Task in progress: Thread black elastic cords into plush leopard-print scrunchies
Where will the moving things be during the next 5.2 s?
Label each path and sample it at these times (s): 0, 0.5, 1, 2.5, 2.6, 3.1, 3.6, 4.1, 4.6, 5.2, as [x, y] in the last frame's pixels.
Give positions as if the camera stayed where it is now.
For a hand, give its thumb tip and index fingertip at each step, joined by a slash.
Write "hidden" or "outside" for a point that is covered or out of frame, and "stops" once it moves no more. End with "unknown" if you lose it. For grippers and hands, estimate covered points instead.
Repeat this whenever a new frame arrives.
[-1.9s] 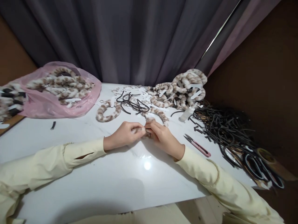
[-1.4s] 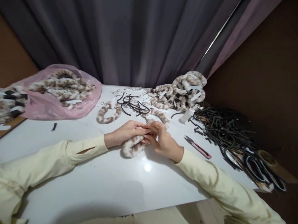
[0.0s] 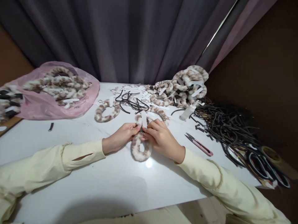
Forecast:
plush leopard-print scrunchie with black cord wrap: [142, 146] [146, 145] [148, 142] [146, 145] [146, 145] [147, 145] [147, 145] [143, 140] stops
left hand: [147, 126]/[140, 133] [147, 126]/[142, 134] [148, 126]/[144, 130] [146, 127]/[144, 131] [146, 128]/[144, 131] [147, 128]/[147, 133] [147, 127]/[146, 134] [143, 122]/[141, 128] stops
right hand: [145, 134]/[144, 136] [148, 131]/[149, 135] [151, 130]/[149, 134] [146, 131]/[146, 133] [146, 131]/[146, 133] [151, 128]/[151, 127] [152, 134]/[153, 135] [147, 137]/[140, 130] stops

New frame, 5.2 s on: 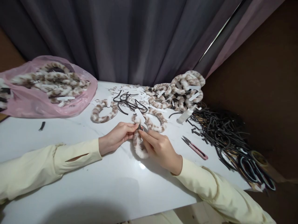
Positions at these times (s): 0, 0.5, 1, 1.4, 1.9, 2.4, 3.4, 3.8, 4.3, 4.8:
plush leopard-print scrunchie with black cord wrap: [141, 143] [146, 159] [145, 162] [143, 165] [142, 163] [141, 159] [143, 156] [139, 150] stops
left hand: [142, 126]/[140, 131] [147, 141]/[145, 145] [148, 143]/[140, 146] [148, 146]/[144, 149] [139, 144]/[147, 141] [142, 142]/[145, 145] [144, 143]/[146, 146] [141, 141]/[130, 150] [144, 141]/[130, 147] [144, 138]/[132, 146]
right hand: [145, 138]/[138, 133] [152, 141]/[138, 130] [152, 138]/[143, 136] [150, 143]/[144, 144] [148, 143]/[146, 143] [154, 140]/[141, 140] [155, 143]/[144, 140] [153, 141]/[142, 138] [153, 143]/[142, 137] [148, 137]/[145, 130]

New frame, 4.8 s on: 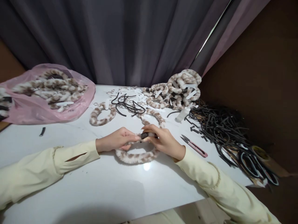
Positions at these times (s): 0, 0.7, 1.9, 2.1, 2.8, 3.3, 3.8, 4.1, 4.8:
right hand: [146, 137]/[142, 131] [143, 144]/[147, 144] [142, 140]/[140, 135] [143, 140]/[139, 136] [143, 139]/[137, 136] [142, 139]/[139, 134] [146, 141]/[145, 139] [149, 135]/[144, 135] [145, 130]/[144, 145]

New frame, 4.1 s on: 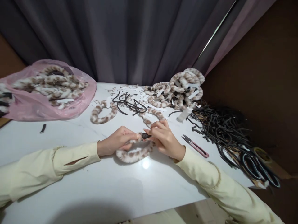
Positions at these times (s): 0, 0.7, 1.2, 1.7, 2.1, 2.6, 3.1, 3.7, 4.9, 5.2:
plush leopard-print scrunchie with black cord wrap: [135, 149] [137, 152] [135, 151] [135, 150] [135, 152] [138, 153] [141, 157] [141, 156] [145, 150] [144, 150]
left hand: [141, 136]/[127, 146] [143, 136]/[132, 145] [141, 134]/[129, 142] [141, 133]/[130, 142] [142, 134]/[131, 144] [143, 137]/[136, 149] [152, 136]/[146, 147] [151, 135]/[146, 142] [149, 130]/[146, 138] [149, 131]/[146, 139]
right hand: [151, 135]/[145, 134] [147, 129]/[146, 144] [145, 139]/[143, 134] [145, 138]/[142, 132] [148, 138]/[142, 134] [149, 138]/[144, 138] [154, 140]/[148, 141] [149, 140]/[153, 142] [148, 138]/[150, 144] [148, 137]/[147, 143]

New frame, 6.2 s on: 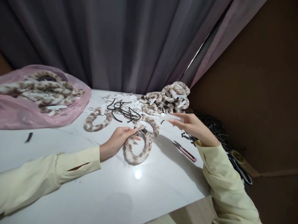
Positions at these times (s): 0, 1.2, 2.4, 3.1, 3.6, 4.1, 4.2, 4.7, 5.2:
plush leopard-print scrunchie with black cord wrap: [138, 146] [139, 146] [139, 146] [139, 146] [139, 148] [139, 150] [138, 151] [138, 155] [134, 155]
small translucent white glue bottle: [172, 118] [157, 134] [158, 134] [158, 134] [179, 112] [170, 120] [169, 121] [167, 123] [167, 123]
pink-handled thread snips: [186, 152] [186, 152] [186, 152] [186, 152] [186, 152] [186, 152] [186, 152] [186, 152] [175, 148]
left hand: [140, 129]/[139, 136] [139, 129]/[138, 136] [139, 129]/[138, 136] [139, 129]/[138, 137] [140, 130]/[138, 138] [140, 131]/[137, 140] [140, 132]/[138, 140] [142, 135]/[139, 145] [140, 140]/[136, 146]
right hand: [169, 120]/[169, 120] [152, 133]/[155, 134] [154, 132]/[157, 134] [154, 131]/[157, 135] [180, 111]/[175, 112] [163, 123]/[166, 121] [162, 125]/[164, 122] [184, 143]/[187, 148] [177, 146]/[178, 150]

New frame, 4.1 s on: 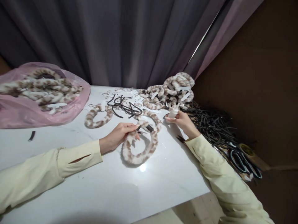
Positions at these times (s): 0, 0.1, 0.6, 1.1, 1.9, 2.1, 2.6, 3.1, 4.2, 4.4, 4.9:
plush leopard-print scrunchie with black cord wrap: [140, 146] [139, 147] [140, 150] [136, 151] [130, 145] [129, 146] [129, 145] [128, 145] [128, 141] [129, 139] [129, 139]
pink-handled thread snips: [183, 142] [183, 142] [183, 142] [179, 143] hidden [127, 135] [133, 135] [132, 134] [134, 130] stops
left hand: [141, 126]/[139, 136] [141, 127]/[139, 136] [143, 130]/[140, 140] [142, 135]/[137, 141] [137, 125]/[134, 135] [137, 125]/[134, 136] [136, 124]/[134, 134] [136, 124]/[135, 132] [135, 125]/[132, 131] [136, 126]/[135, 130] [137, 125]/[128, 135]
right hand: [166, 118]/[169, 115] [164, 120]/[167, 117] [188, 138]/[192, 142] [181, 141]/[181, 145] [150, 139]/[156, 139] [146, 139]/[153, 142] [145, 138]/[150, 141] [143, 139]/[148, 140] [143, 132]/[146, 136] stops

